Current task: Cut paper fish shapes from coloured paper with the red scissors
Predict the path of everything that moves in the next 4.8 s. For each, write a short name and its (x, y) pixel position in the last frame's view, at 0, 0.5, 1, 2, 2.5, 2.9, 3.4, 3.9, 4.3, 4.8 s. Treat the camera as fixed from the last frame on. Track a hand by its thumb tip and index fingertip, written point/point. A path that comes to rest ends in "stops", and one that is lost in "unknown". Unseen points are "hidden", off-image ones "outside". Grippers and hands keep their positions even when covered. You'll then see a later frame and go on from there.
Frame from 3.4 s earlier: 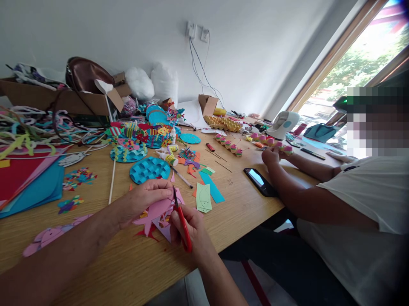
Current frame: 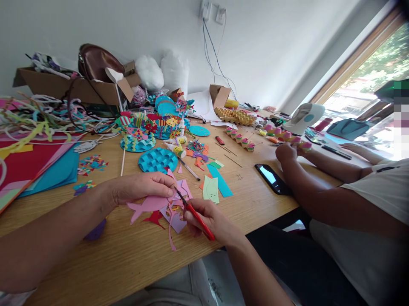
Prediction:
red-handled scissors: (194, 212) (193, 213) (196, 214) (199, 205) (207, 204) (207, 205) (231, 202) (227, 193) (217, 196) (225, 187)
pink paper fish: (151, 204) (151, 205) (153, 206) (151, 205) (68, 214) (67, 226) stops
left hand: (179, 198)/(175, 200) (178, 201)/(177, 200) (179, 201)/(177, 202) (176, 197)/(167, 200) (99, 203)/(98, 210) (94, 210)/(97, 211) (174, 231)/(176, 242) (179, 202)/(184, 210) (196, 205)/(200, 204) (206, 196)/(208, 190)
right hand: (180, 213)/(192, 224) (179, 216)/(193, 222) (184, 213)/(193, 224) (191, 203)/(192, 217) (196, 200)/(196, 213) (197, 200)/(197, 215) (227, 193)/(219, 201) (222, 199)/(224, 199) (219, 199)/(217, 198) (224, 187)/(223, 191)

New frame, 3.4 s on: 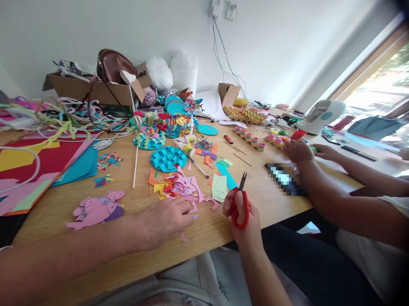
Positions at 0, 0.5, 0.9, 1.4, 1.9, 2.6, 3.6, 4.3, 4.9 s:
red-handled scissors: (240, 199) (236, 191) (226, 194) (234, 185) (207, 196) (185, 165) (183, 192) (182, 204) (183, 204)
light green paper with fish outline: (219, 187) (219, 187) (219, 187) (222, 187) (190, 173) (158, 155) (141, 153) (147, 164) (149, 166)
left hand: (185, 223)/(186, 234) (189, 197)/(193, 204) (205, 200)/(209, 200) (216, 192)/(217, 187) (202, 181)/(198, 179) (170, 159)/(168, 154) (166, 164)/(163, 169) (172, 173)/(168, 176) (175, 175)/(170, 179)
right hand: (236, 190)/(228, 198) (231, 197)/(233, 196) (228, 197)/(226, 195) (233, 185)/(232, 189) (209, 195)/(198, 197) (169, 170)/(177, 167) (172, 184)/(174, 200) (168, 194)/(167, 211) (171, 194)/(166, 210)

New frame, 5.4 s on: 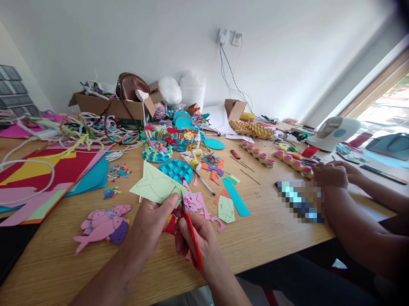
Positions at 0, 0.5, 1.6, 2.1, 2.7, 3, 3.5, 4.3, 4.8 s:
light green paper with fish outline: (158, 186) (158, 186) (160, 188) (161, 191) (163, 193) (163, 193) (166, 195) (169, 199) (169, 199)
left hand: (181, 193)/(178, 196) (179, 197)/(177, 203) (180, 200)/(180, 203) (181, 203)/(185, 199) (179, 207)/(183, 204) (177, 198)/(178, 199) (181, 199)/(179, 205) (183, 203)/(182, 204) (183, 203)/(183, 205)
right hand: (179, 213)/(172, 232) (179, 217)/(179, 238) (180, 220)/(179, 239) (178, 222)/(180, 240) (179, 224)/(179, 243) (180, 223)/(181, 243) (181, 223)/(181, 241) stops

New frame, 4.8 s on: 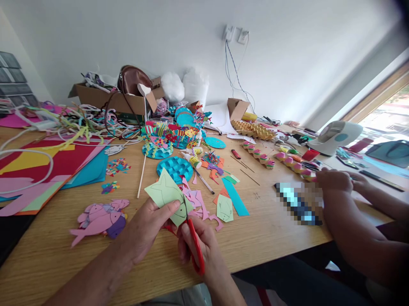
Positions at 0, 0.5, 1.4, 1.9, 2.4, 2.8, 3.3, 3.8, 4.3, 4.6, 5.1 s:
light green paper with fish outline: (168, 196) (169, 197) (167, 200) (169, 200) (171, 200) (170, 201) (168, 203) (168, 203) (171, 204) stops
left hand: (182, 200)/(183, 202) (184, 204)/(182, 211) (179, 207)/(178, 210) (183, 201)/(178, 211) (186, 202)/(182, 210) (184, 204)/(180, 212) (180, 205)/(177, 215) (181, 205)/(174, 214) (184, 207)/(178, 219) (186, 206)/(180, 219) (187, 208)/(181, 221)
right hand: (182, 222)/(178, 238) (183, 223)/(180, 239) (182, 227)/(185, 248) (183, 224)/(176, 239) (184, 223)/(172, 241) (184, 224)/(180, 241) (183, 228)/(182, 245) (182, 229)/(183, 247) (184, 227)/(179, 243) stops

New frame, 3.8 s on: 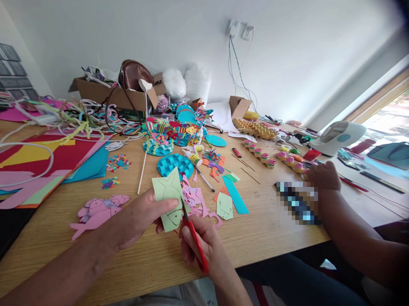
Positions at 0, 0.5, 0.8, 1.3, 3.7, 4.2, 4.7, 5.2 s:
light green paper with fish outline: (169, 199) (172, 201) (172, 202) (173, 203) (172, 211) (171, 213) stops
left hand: (181, 201)/(174, 210) (184, 203)/(178, 215) (187, 202)/(181, 215) (187, 204)/(181, 217) (183, 214)/(175, 227) unknown

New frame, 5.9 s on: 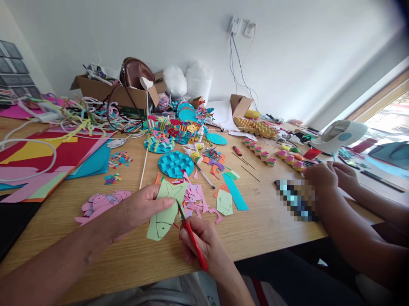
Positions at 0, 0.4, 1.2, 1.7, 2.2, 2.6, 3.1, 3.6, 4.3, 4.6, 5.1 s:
red-handled scissors: (190, 231) (189, 232) (187, 232) (187, 231) (186, 236) (189, 249) (193, 254) (196, 257) (200, 260) (202, 261) (202, 267)
light green paper with fish outline: (166, 210) (165, 211) (163, 211) (164, 213) (165, 218) (174, 219) (180, 223) (185, 224) (188, 226) (184, 230) (188, 230)
left hand: (179, 203)/(174, 209) (182, 204)/(177, 207) (176, 201)/(175, 205) (176, 203)/(175, 208) (176, 198)/(171, 204) (181, 199)/(177, 205) (183, 205)/(179, 213) (188, 205)/(184, 211) (190, 207)/(188, 214) (191, 209)/(188, 215) (192, 207)/(190, 216)
right hand: (179, 226)/(185, 243) (179, 226)/(185, 244) (177, 228)/(186, 245) (176, 229)/(186, 246) (173, 228)/(181, 247) (173, 222)/(164, 237) (176, 223)/(164, 235) (180, 225)/(165, 231) (182, 227)/(175, 240) (182, 226)/(168, 241) (182, 230)/(172, 242)

